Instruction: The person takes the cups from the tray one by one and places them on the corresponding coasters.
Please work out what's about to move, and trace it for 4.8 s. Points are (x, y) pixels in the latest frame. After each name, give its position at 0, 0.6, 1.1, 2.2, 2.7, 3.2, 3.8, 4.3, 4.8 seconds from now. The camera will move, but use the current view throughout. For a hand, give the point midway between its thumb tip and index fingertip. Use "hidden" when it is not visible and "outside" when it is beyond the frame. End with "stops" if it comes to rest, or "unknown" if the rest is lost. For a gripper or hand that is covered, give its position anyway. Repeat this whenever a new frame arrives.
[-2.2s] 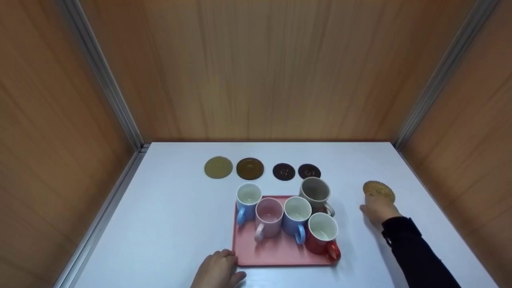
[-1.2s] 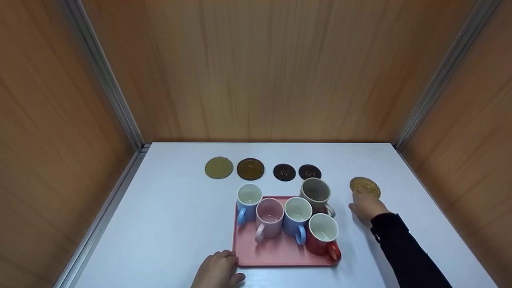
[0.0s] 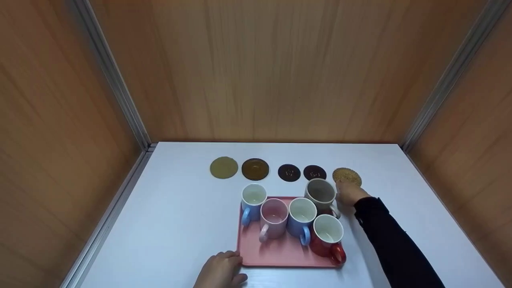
left hand: (243, 271) (243, 269) (244, 268) (244, 265) (249, 241) (249, 228) (244, 210) (246, 214) (246, 214)
right hand: (333, 192) (330, 182) (347, 205) (336, 231) stops

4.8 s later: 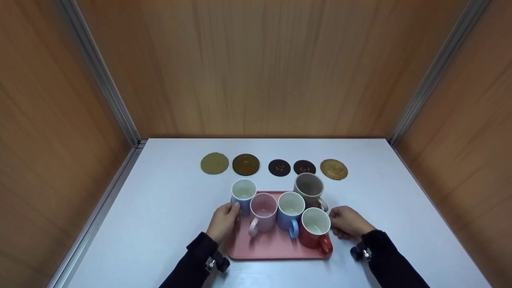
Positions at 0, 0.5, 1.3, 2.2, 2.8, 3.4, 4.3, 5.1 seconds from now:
light blue mug: (243, 197) (243, 197) (243, 197) (243, 199) (241, 203) (213, 172) (212, 148) (212, 154)
left hand: (235, 209) (235, 208) (231, 209) (230, 204) (226, 209) (204, 183) (207, 152) (209, 165)

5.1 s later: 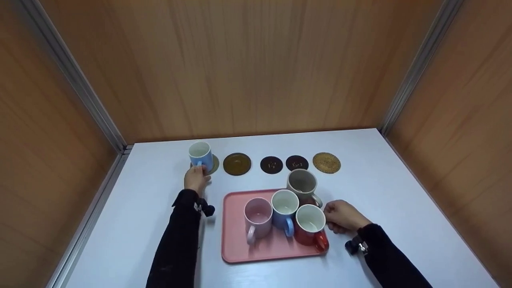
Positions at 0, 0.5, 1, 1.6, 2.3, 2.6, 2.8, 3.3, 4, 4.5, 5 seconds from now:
light blue mug: (201, 156) (201, 167) stops
olive green coaster: (211, 166) (208, 177) stops
left hand: (199, 168) (197, 178) (195, 177) (195, 177) (253, 238) stops

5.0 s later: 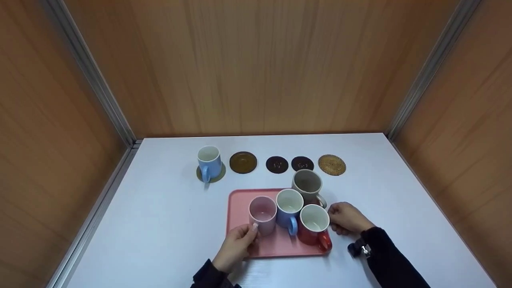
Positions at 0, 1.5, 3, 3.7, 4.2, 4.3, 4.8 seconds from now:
pink mug: (262, 215) (260, 216) (242, 148) (242, 152) (241, 155) (242, 156) (244, 158)
left hand: (255, 232) (242, 225) (235, 155) (237, 159) (240, 164) stops

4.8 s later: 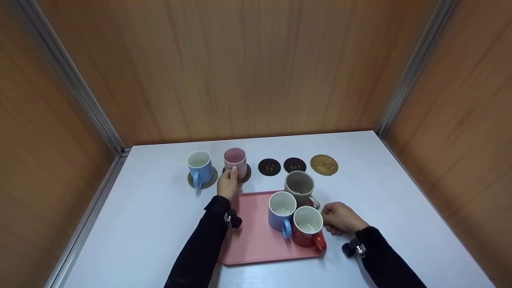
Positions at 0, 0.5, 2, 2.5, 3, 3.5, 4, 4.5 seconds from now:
gray-beige mug: (299, 188) (299, 188) (299, 188) (300, 188) (300, 187) (299, 187) (303, 170) (295, 147)
left hand: (233, 173) (222, 186) (216, 218) (220, 222) stops
right hand: (317, 220) (318, 222) (308, 206) (308, 206) (304, 204) (306, 204) (311, 186) (300, 161)

